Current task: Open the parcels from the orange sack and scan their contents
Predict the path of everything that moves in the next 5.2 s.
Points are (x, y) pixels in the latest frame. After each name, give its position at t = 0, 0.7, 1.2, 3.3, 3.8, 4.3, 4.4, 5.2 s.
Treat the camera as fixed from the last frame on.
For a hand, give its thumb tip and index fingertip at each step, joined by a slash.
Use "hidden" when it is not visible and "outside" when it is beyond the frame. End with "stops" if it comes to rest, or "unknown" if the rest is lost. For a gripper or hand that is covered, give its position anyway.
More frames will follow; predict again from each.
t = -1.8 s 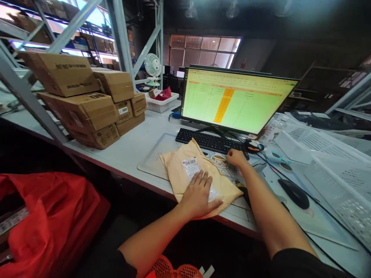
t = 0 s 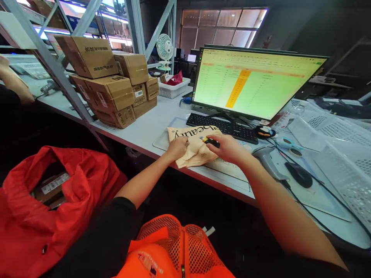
beige paper mailer with black lettering: (194, 145) (200, 151) (204, 154) (202, 190) (277, 229) outside outside hidden
white and cream plastic pouch: hidden hidden hidden hidden (195, 148) (201, 157) (200, 161) (198, 168)
grey barcode scanner: (268, 161) (268, 161) (268, 161) (268, 161) (268, 161) (268, 161) (268, 161) (252, 141)
black and yellow utility knife: (212, 142) (232, 142) (243, 160) (251, 167) stops
left hand: (187, 143)/(187, 145) (187, 146)/(187, 149) (207, 146)/(201, 144) unknown
right hand: (208, 145)/(205, 139) (230, 145)/(229, 140) (241, 159)/(243, 155) (246, 190)/(236, 186) unknown

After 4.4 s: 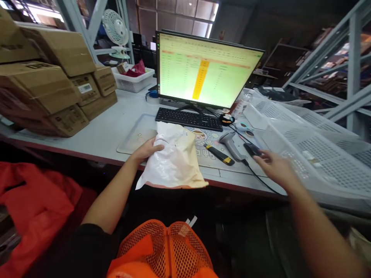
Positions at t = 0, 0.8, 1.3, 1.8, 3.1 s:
white and cream plastic pouch: (173, 158) (172, 166) (171, 169) (171, 167) (186, 190)
grey barcode scanner: (233, 144) (216, 130) (229, 136) (234, 145) (234, 145)
left hand: (167, 147)/(166, 141) (168, 149)/(169, 142) (169, 147)/(170, 141) (168, 146)/(168, 143) (166, 193)/(170, 177)
right hand: (257, 159)/(258, 155) (213, 139)/(223, 142) (226, 139)/(233, 141) (199, 130)/(202, 124) (215, 170)/(214, 162)

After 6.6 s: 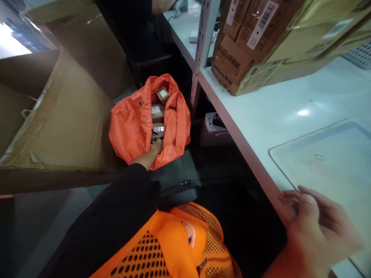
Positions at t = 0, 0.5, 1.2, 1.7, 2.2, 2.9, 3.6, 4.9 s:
small pink and white cardboard box: hidden (172, 109) outside outside outside outside outside outside
left hand: (167, 140)/(164, 137) (157, 117)/(167, 100) outside outside outside outside outside outside

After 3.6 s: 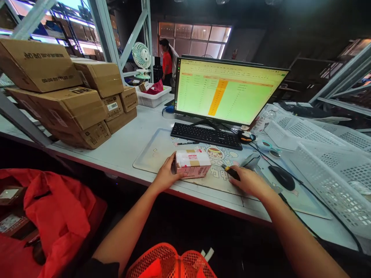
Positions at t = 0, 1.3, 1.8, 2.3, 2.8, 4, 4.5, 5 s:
black and yellow utility knife: (233, 173) (238, 187) (220, 173) (204, 165) (222, 172) (231, 178) (252, 193) (252, 193)
small pink and white cardboard box: (192, 164) (195, 165) (190, 169) (194, 174) (194, 177) (185, 169) (188, 168) (188, 165)
left hand: (186, 174)/(177, 152) (188, 176)/(178, 150) (184, 181)/(194, 153) (188, 185)/(195, 153) (186, 189)/(183, 154) (177, 181)/(172, 151) (191, 176)/(188, 166) (192, 176)/(188, 170)
right hand: (230, 176)/(229, 168) (233, 181)/(225, 175) (214, 171)/(210, 168) (209, 174)/(202, 159) (223, 178)/(210, 164) (227, 178)/(221, 167) (199, 162)/(195, 155) (192, 148)/(192, 152)

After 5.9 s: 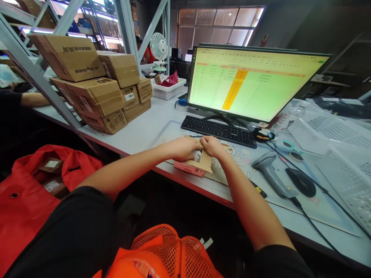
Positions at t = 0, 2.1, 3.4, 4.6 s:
grey barcode scanner: (273, 175) (273, 175) (244, 151) (274, 172)
round white container: (197, 155) (189, 153) (194, 161) (220, 145)
left hand: (192, 157)/(200, 153) (193, 148)/(188, 149) (192, 170)/(196, 162) (219, 153)/(231, 133)
right hand: (200, 138)/(202, 146) (243, 163)/(243, 157) (248, 160)/(255, 159) (223, 141)/(220, 134)

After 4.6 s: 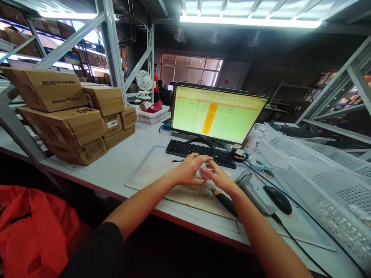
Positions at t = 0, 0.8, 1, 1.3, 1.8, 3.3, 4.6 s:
round white container: (203, 170) (191, 173) (192, 170) (201, 172) (201, 169) (200, 167) (195, 169)
left hand: (203, 178)/(211, 158) (195, 162)/(197, 162) (194, 156)/(196, 160) (208, 187)/(212, 166) (199, 168)/(198, 168) (198, 160)/(198, 155) (194, 155)/(199, 159)
right hand: (205, 166)/(202, 158) (199, 182)/(189, 171) (198, 184)/(191, 169) (201, 178)/(200, 163) (203, 178)/(204, 160) (201, 174)/(200, 157) (196, 179)/(195, 161)

